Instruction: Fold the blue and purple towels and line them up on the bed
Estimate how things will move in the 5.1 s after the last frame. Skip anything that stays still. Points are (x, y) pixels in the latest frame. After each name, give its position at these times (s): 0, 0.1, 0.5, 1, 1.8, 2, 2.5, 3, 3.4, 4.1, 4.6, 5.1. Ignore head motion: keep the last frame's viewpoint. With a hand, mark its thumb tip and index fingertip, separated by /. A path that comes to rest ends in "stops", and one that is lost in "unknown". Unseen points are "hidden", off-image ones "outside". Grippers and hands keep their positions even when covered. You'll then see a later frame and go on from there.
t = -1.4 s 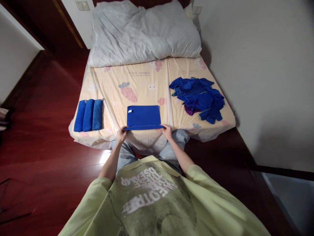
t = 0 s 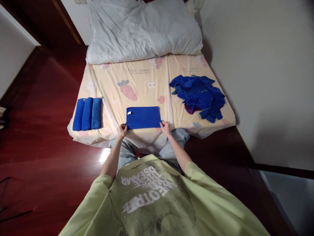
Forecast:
left hand: (127, 125)/(126, 125) (127, 125)/(126, 125) (127, 126)/(127, 125) (127, 126)/(126, 126) (130, 130)/(131, 123) (129, 129)/(130, 122) (127, 134)/(130, 128) (127, 128)/(127, 128) (126, 127)/(127, 127) (127, 128)/(126, 127) stops

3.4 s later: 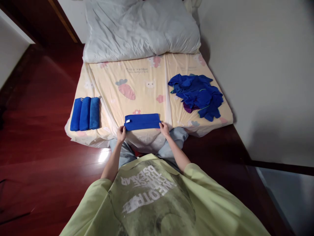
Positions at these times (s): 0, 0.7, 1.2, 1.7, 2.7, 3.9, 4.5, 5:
left hand: (125, 127)/(125, 127) (126, 128)/(125, 127) (126, 128)/(125, 127) (127, 129)/(130, 127) (125, 133)/(128, 127) (125, 121)/(124, 121) (129, 126)/(130, 119) (126, 130)/(129, 126)
right hand: (160, 122)/(160, 126) (159, 123)/(159, 125) (159, 124)/(159, 125) (159, 124)/(156, 123) (161, 129)/(157, 125) (158, 119)/(159, 118) (158, 124)/(155, 118) (158, 121)/(154, 118)

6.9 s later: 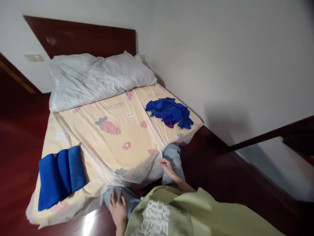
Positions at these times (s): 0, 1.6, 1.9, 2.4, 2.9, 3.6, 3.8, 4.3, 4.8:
long blue towel with white tag: hidden (187, 74) (194, 58) (158, 93) (149, 130) (160, 177) (164, 171) (172, 162) (189, 162)
right hand: (160, 164)/(159, 162) (202, 53)/(204, 39) (210, 35)/(218, 4) (199, 62)/(183, 38) (179, 116)/(176, 112) (168, 166)/(165, 165) (175, 161)/(170, 160) (192, 147)/(189, 146) (216, 139)/(211, 139)

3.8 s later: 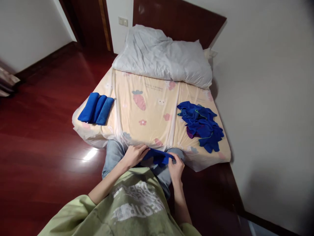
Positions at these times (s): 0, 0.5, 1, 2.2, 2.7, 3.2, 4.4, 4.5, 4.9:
long blue towel with white tag: (158, 157) (170, 156) (185, 167) (155, 130) (152, 128) (151, 126) (148, 127) stops
left hand: (149, 150)/(148, 150) (143, 163)/(144, 164) (133, 150)/(136, 151) (100, 101)/(99, 102) (98, 96)/(100, 97) (108, 93)/(107, 95) (110, 132)/(112, 132) (110, 133)/(111, 134) (111, 126)/(114, 127)
right hand: (173, 157)/(169, 154) (198, 155)/(196, 153) (232, 163)/(226, 161) (219, 143)/(222, 141) unknown

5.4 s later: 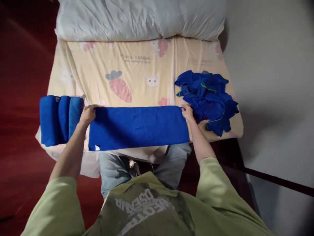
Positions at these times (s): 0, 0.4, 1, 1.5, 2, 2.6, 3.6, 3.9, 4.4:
blue towel with white tag: (49, 121) (49, 121) (49, 123) (57, 121) (50, 123) (47, 124) stops
left hand: (95, 110)/(98, 107) (95, 104)/(96, 104) (67, 112)/(59, 105) (58, 110)/(47, 100) (58, 108)/(47, 100) (108, 139)/(104, 131) (104, 141)/(97, 133) (101, 153)/(92, 145) (117, 168)/(120, 164)
right hand: (181, 108)/(180, 105) (184, 105)/(183, 104) (177, 121)/(179, 115) (174, 134)/(177, 131) (172, 137)/(173, 132) (178, 139)/(182, 134) (178, 138)/(182, 132) (178, 138)/(182, 132) (167, 152)/(167, 148)

